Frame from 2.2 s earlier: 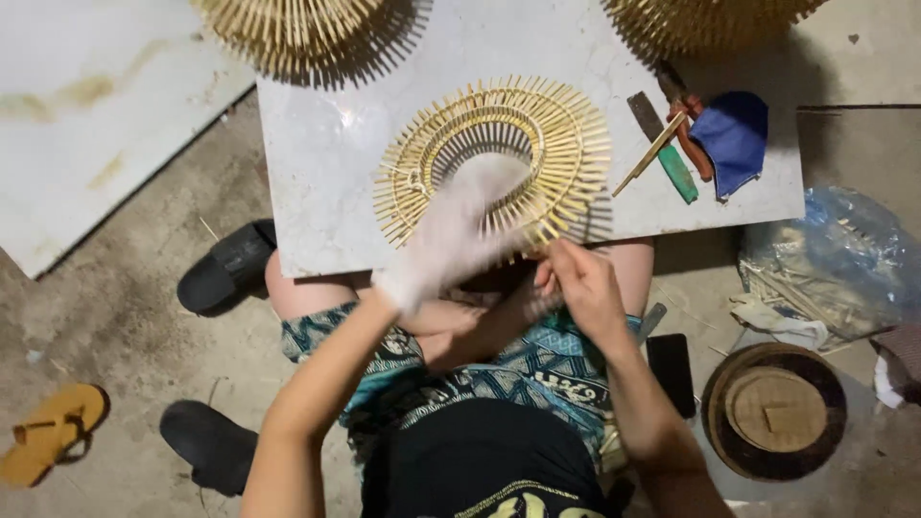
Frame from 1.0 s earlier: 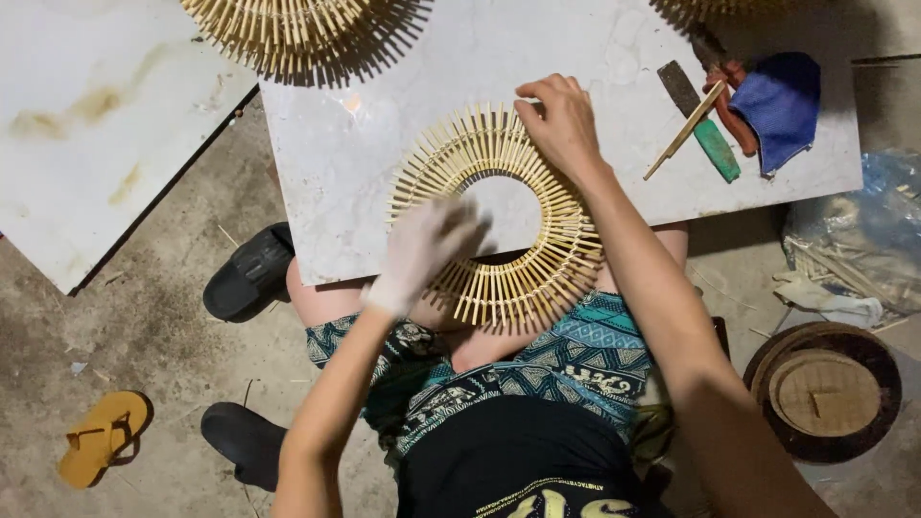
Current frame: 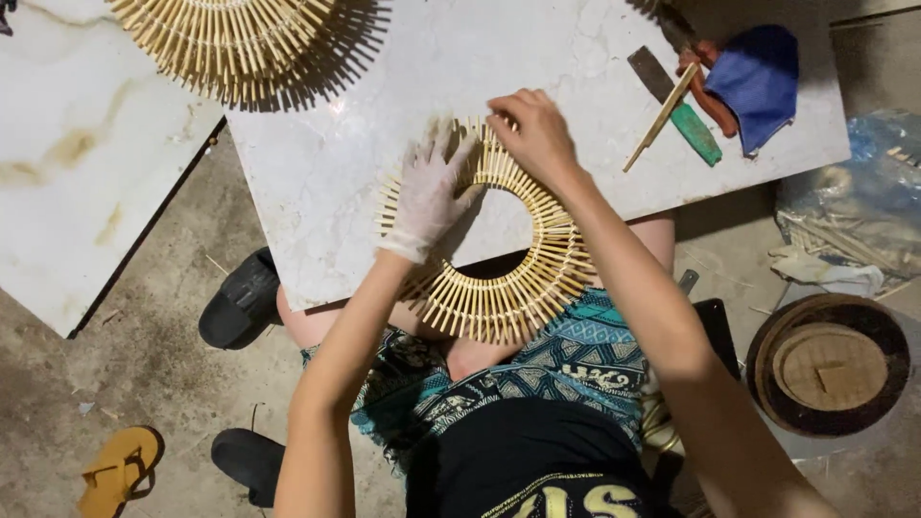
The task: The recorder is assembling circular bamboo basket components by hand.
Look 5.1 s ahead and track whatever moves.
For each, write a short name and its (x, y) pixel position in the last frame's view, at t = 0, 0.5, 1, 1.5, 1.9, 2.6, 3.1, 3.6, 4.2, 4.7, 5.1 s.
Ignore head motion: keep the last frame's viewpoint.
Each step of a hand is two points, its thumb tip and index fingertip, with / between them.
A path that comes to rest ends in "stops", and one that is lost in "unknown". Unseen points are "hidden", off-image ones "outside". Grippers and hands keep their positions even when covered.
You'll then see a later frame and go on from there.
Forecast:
left hand: (480, 188)/(465, 126) (485, 188)/(473, 132) (498, 186)/(494, 124) (512, 191)/(517, 130) (466, 195)/(438, 145) (468, 186)/(430, 125) (473, 186)/(452, 117) (480, 187)/(463, 121) (471, 194)/(442, 136) (475, 197)/(452, 128) (476, 194)/(460, 127)
right hand: (494, 118)/(496, 109) (498, 117)/(495, 105) (507, 121)/(506, 109) (540, 130)/(539, 118) (524, 117)/(525, 100) (446, 121)/(442, 118) (463, 117)/(459, 110) (476, 112)/(473, 107) (451, 125)/(443, 123) (475, 124)/(472, 112) (483, 123)/(482, 110)

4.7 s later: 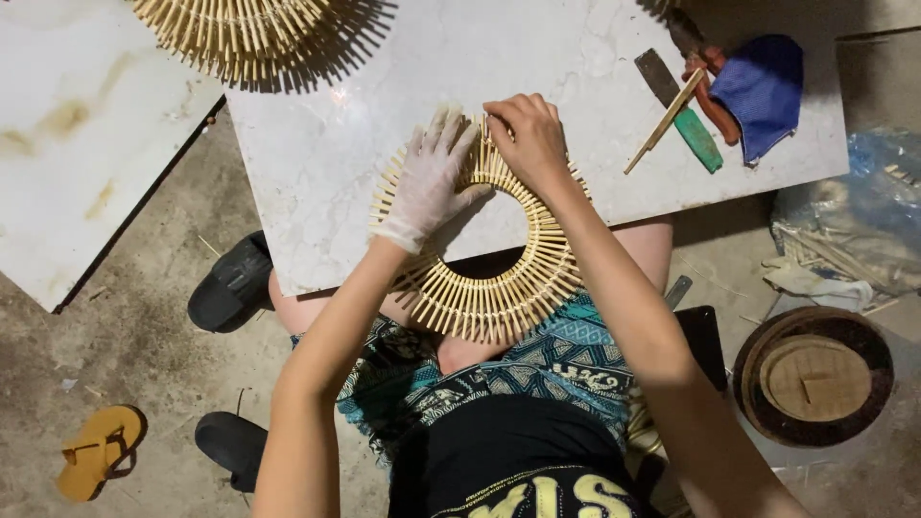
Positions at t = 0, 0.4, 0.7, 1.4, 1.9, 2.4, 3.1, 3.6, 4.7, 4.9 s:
left hand: (487, 191)/(469, 120) (488, 188)/(477, 120) (496, 191)/(491, 119) (486, 191)/(462, 122) (495, 191)/(480, 121) (496, 192)/(494, 123) (507, 192)/(511, 127) (491, 194)/(468, 130) (506, 195)/(507, 129) (510, 192)/(513, 129)
right hand: (492, 118)/(489, 106) (500, 117)/(500, 104) (508, 124)/(503, 107) (481, 122)/(479, 109) (493, 120)/(489, 110) (515, 123)/(515, 104) (525, 124)/(525, 116) (490, 123)/(490, 110) (518, 131)/(518, 115) (524, 130)/(524, 116)

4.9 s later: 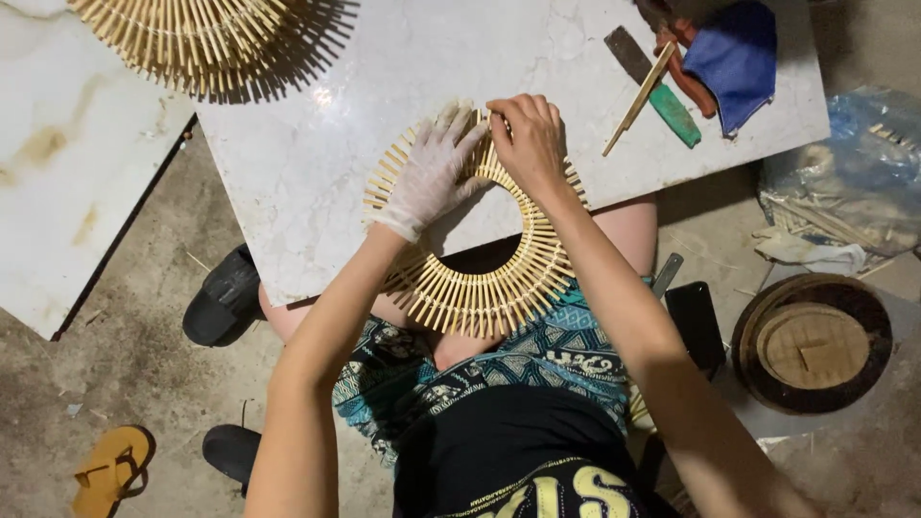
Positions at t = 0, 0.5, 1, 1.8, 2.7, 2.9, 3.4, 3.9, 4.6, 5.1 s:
left hand: (488, 185)/(483, 121) (491, 183)/(490, 122) (457, 178)/(417, 119) (456, 199)/(410, 147) (468, 189)/(443, 128) (475, 190)/(445, 124) (474, 189)/(448, 123) (479, 190)/(459, 127) (481, 191)/(465, 127) (484, 191)/(468, 128)
right hand: (495, 120)/(494, 105) (505, 118)/(504, 107) (457, 101)/(455, 87) (493, 85)/(491, 74) (456, 110)/(465, 113) (455, 116)/(471, 118) (460, 115)/(462, 120) (467, 117)/(478, 119) (474, 118)/(477, 119) (480, 118)/(483, 117)

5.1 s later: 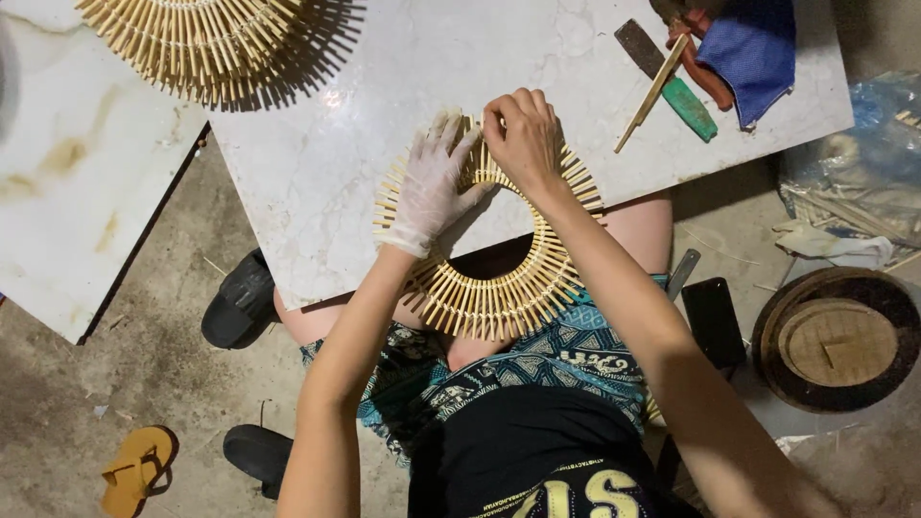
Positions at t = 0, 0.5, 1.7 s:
right hand: (488, 113)/(491, 113) (511, 104)/(512, 92) (471, 108)/(470, 98)

